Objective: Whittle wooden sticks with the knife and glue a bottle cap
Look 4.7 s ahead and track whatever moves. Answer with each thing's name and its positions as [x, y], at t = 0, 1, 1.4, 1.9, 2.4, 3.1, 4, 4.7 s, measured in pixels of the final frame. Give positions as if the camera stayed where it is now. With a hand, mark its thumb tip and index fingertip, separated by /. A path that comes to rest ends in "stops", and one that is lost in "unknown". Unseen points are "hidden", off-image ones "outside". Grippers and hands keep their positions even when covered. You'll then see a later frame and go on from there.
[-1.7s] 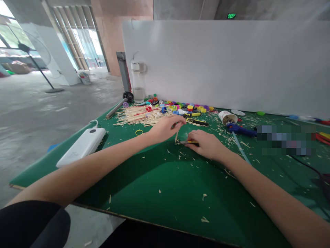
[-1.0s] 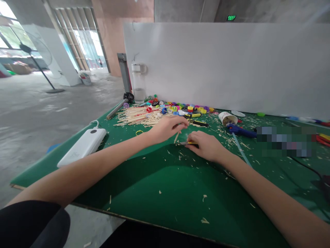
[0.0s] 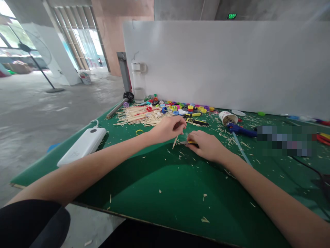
yellow and black utility knife: [190, 143] [196, 139] [195, 139] [195, 140] [195, 141] [194, 138] [188, 139] [193, 137]
thin wooden stick: [177, 138] [178, 131] [179, 131] [176, 130] [179, 132] [179, 130] [184, 132] [177, 131]
left hand: [182, 127]/[185, 128] [183, 123]/[186, 122] [184, 127]/[186, 126] [181, 124]/[184, 123] [183, 125]/[185, 123] [180, 125]/[181, 123] [185, 129]/[187, 128] [179, 125]/[179, 123]
right hand: [188, 144]/[191, 144] [195, 141]/[198, 141] [195, 141]/[198, 141] [195, 142]/[198, 142] [195, 144]/[197, 143] [194, 141]/[197, 141] [186, 141]/[191, 142] [190, 140]/[197, 141]

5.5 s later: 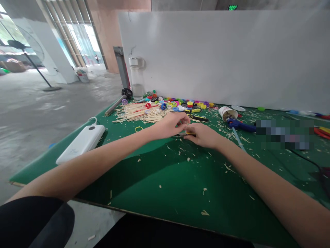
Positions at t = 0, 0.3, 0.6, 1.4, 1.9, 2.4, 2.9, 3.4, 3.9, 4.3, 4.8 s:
thin wooden stick: [185, 127] [176, 125] [177, 124] [179, 127] [177, 124] [176, 123] [179, 125] [176, 123] stops
left hand: [184, 125]/[186, 124] [177, 119]/[177, 118] [178, 120]/[178, 119] [183, 123]/[186, 122] [178, 119]/[178, 117] [177, 120]/[177, 118] [181, 123]/[184, 122] [177, 119]/[177, 117] stops

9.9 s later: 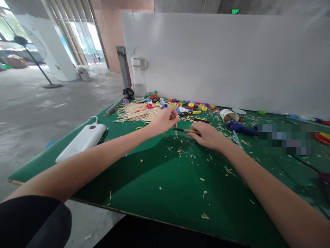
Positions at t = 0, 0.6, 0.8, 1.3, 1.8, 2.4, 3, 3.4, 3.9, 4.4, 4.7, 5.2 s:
left hand: [178, 120]/[176, 119] [180, 121]/[178, 121] [181, 121]/[179, 122] [184, 122]/[182, 122] [180, 120]/[177, 119] [182, 121]/[179, 121] [184, 123]/[182, 123] [182, 122]/[178, 121] [184, 122]/[180, 122] [185, 123]/[181, 125] [184, 123]/[180, 125] [183, 122]/[179, 124]

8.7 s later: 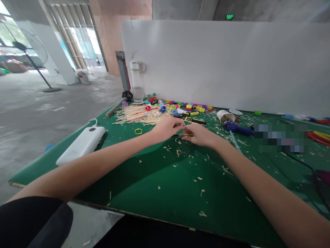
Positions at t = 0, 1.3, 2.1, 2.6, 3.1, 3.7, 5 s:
left hand: [181, 127]/[183, 130] [180, 126]/[180, 129] stops

